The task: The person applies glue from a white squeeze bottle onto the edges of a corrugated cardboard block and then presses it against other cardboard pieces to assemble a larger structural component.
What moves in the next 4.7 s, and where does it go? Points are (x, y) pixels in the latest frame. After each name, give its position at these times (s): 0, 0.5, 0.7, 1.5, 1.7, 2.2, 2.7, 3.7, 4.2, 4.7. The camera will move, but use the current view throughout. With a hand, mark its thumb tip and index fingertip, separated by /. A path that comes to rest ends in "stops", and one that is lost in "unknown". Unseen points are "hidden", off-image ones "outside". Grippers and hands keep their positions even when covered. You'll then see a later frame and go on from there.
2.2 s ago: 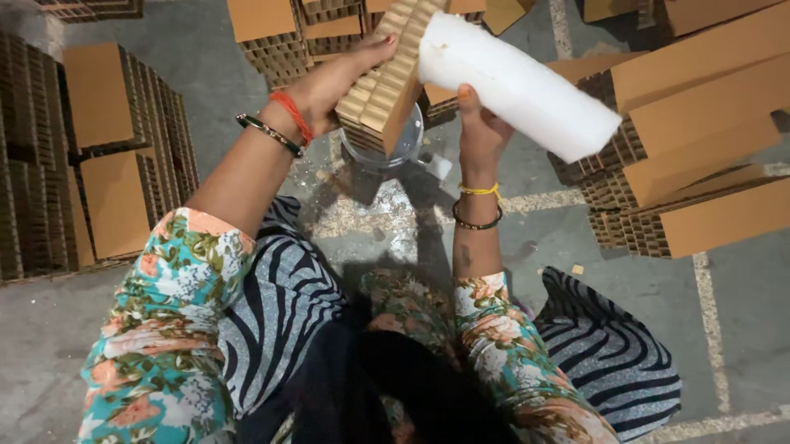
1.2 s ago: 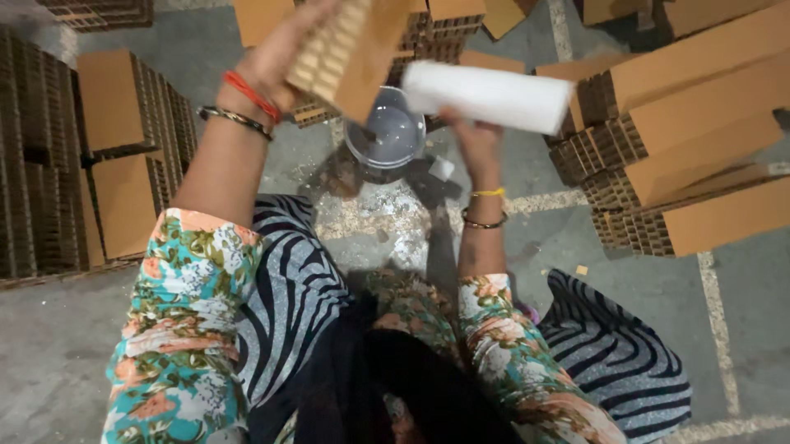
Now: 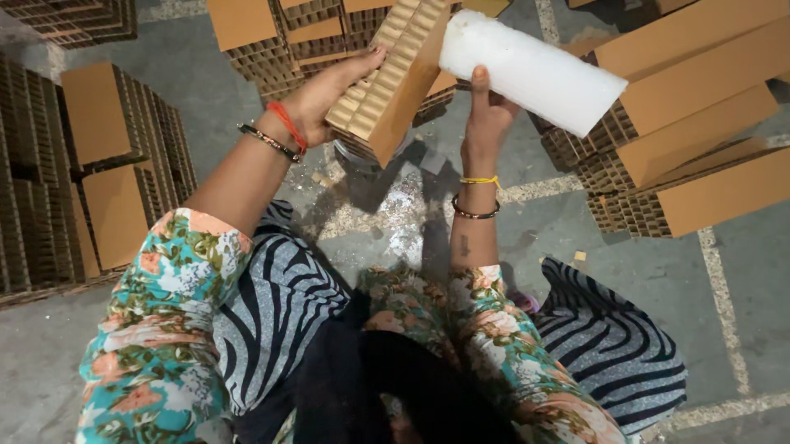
white foam block: (531, 72) (481, 78) (450, 86) (448, 71) (434, 79) (402, 90) (453, 50) (455, 83) (398, 148) (405, 140)
short honeycomb cardboard block: (390, 76) (360, 82) (341, 68) (355, 80) (347, 76) (356, 60) (335, 75) (335, 82) (313, 66) (331, 62)
left hand: (378, 55)/(400, 65) (355, 31)/(380, 49) (330, 16)/(360, 31) (343, 36)/(370, 54) (334, 26)/(360, 41) (355, 29)/(349, 7) (307, 27)/(337, 45) (312, 44)/(343, 52) (271, 28)/(314, 29) (290, 51)/(325, 37)
right hand: (477, 72)/(503, 55) (422, 91)/(430, 73) (403, 108)/(406, 92) (431, 83)/(420, 68) (419, 94)/(407, 76) (409, 98)/(381, 108) (465, 61)/(438, 61) (428, 97)/(429, 95) (401, 132)/(396, 121) (401, 131)/(400, 118)

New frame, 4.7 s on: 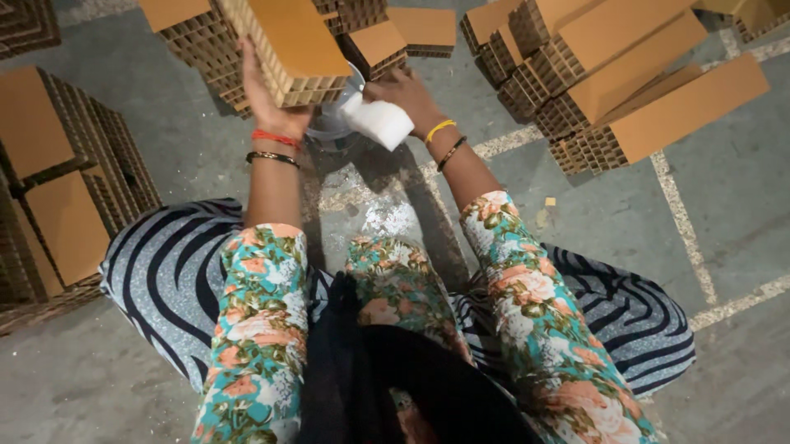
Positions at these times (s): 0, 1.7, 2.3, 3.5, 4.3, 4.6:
white foam block: (378, 121) (348, 93) (372, 72) outside outside (508, 26)
short honeycomb cardboard block: (290, 49) (452, 192) stops
medium honeycomb cardboard block: (175, 15) hidden outside hidden (444, 17) (383, 33)
left hand: (241, 43)/(275, 21) outside (225, 2)/outside unknown
right hand: (373, 112)/(370, 98) (349, 113)/(353, 80) (366, 110)/(372, 85) (480, 17)/outside outside (432, 46)/(441, 21)

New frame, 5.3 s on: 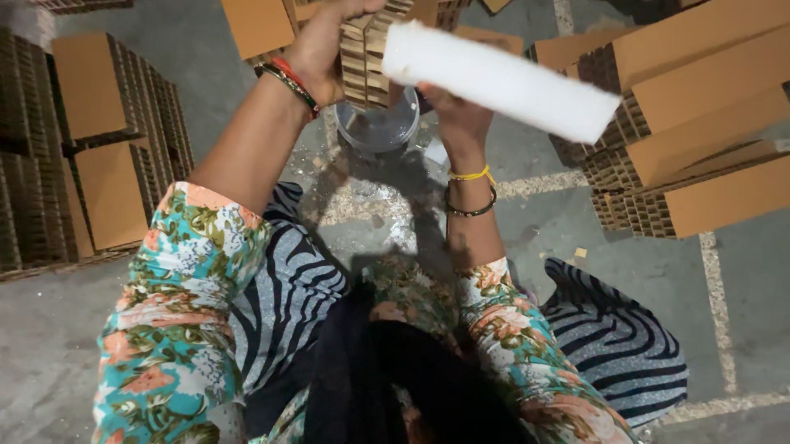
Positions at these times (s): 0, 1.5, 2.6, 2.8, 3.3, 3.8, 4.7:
white foam block: (500, 81) (515, 62) (412, 148) (420, 140) (416, 190) (420, 174) (420, 174)
medium honeycomb cardboard block: (370, 52) (372, 49) (371, 43) (385, 50) (402, 46) (466, 63) (771, 159)
left hand: (374, 4)/(402, 20) outside/(367, 25) outside/(359, 0) outside/(376, 11) outside/(396, 4) (401, 5)/(453, 20) (632, 73)/(639, 55)
right hand: (424, 83)/(446, 60) (448, 57)/(456, 51) (411, 126)/(401, 116) (409, 125)/(406, 115) (410, 191)/(413, 177) (482, 91)/(463, 81) (751, 206)/(772, 147)

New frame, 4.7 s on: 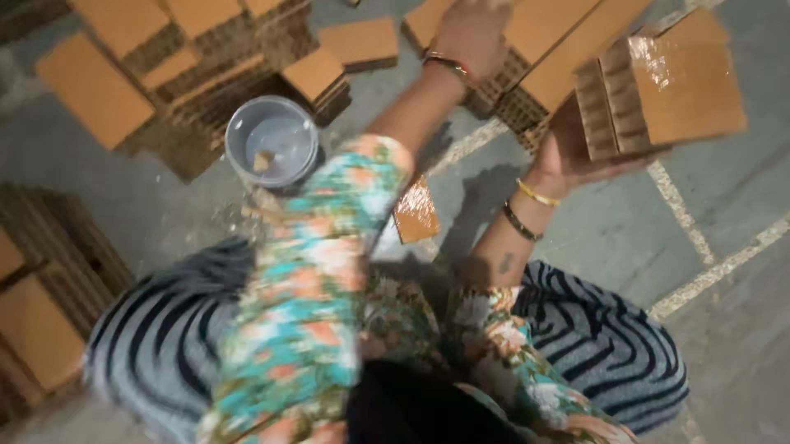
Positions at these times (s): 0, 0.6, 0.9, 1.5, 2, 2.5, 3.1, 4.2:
medium honeycomb cardboard block: (660, 92) (686, 121) (634, 99) (639, 144) (539, 96) (355, 94) (340, 110) (319, 138)
long honeycomb cardboard block: (543, 25) (576, 6) (554, 53) (622, 41) (394, 82) (225, 159) (227, 168) (205, 210)
left hand: (502, 43)/(502, 22) (530, 80)/(528, 26) (500, 105)/(492, 61) (553, 87)/(573, 35) (382, 149)/(406, 94) (312, 179)/(204, 85) (310, 170)/(205, 92) (294, 166)/(239, 101)
right hand: (660, 146)/(658, 79) (686, 158)/(685, 104) (650, 140)/(642, 88) (652, 144)/(660, 103) (545, 105)/(500, 46) (387, 87)/(370, 38) (363, 97)/(350, 49) (324, 138)/(310, 72)

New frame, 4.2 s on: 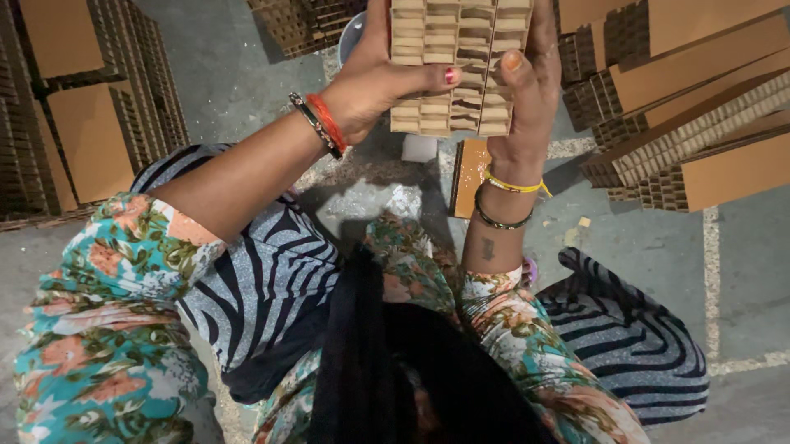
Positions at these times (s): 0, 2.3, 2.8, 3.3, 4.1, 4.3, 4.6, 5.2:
short honeycomb cardboard block: (470, 178) (470, 178) (507, 143) (522, 153) (720, 52) outside outside outside
medium honeycomb cardboard block: (491, 64) hidden hidden hidden outside outside outside outside
long honeycomb cardboard block: (425, 64) hidden hidden outside outside outside outside outside
right hand: (514, 62)/outside (445, 216)/(504, 187) (510, 160)/(557, 145) (497, 152)/(563, 145) (720, 119)/(697, 43) outside outside (565, 1)/outside

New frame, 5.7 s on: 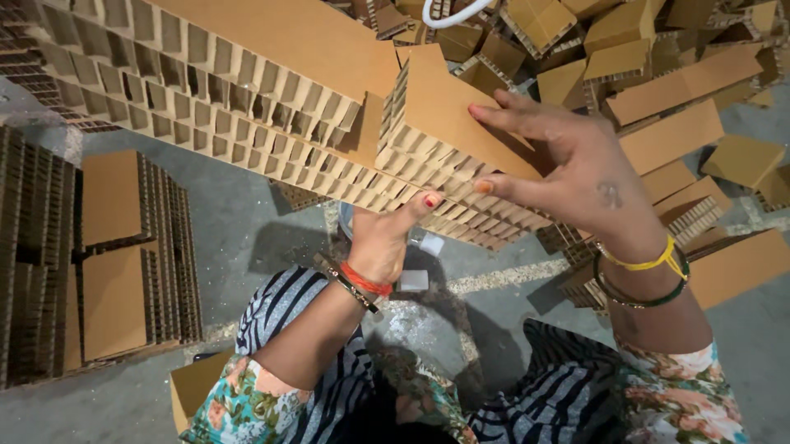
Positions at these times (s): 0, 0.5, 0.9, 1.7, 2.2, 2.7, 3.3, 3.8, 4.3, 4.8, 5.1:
short honeycomb cardboard block: (457, 133) (458, 134) (459, 137) (459, 73) (592, 46) (328, 52) (97, 185) stops
medium honeycomb cardboard block: (222, 59) (246, 60) (246, 53) (149, 60) (372, 63) (176, 235) (92, 296) (93, 287) (110, 292) stops
long honeycomb cardboard block: (296, 160) (309, 156) (312, 150) (319, 148) (480, 135) (289, 214) (139, 269) (138, 260) (148, 259) stops
left hand: (435, 201)/(414, 159) (437, 195)/(417, 156) (433, 191)/(407, 147) (375, 167)/(356, 128) (302, 226)/(225, 115) (208, 341)/(158, 305) (163, 334)/(80, 373) (162, 323)/(80, 357) (173, 321)/(95, 360) stops
right hand: (483, 190)/(481, 113) (480, 188)/(478, 112) (497, 202)/(484, 108) (492, 174)/(482, 123) (614, 130)/(593, 91) (484, 172)/(463, 98) (476, 202)/(465, 179) (485, 204)/(469, 191) (472, 204)/(457, 199) (481, 204)/(465, 198) (481, 207)/(465, 199)

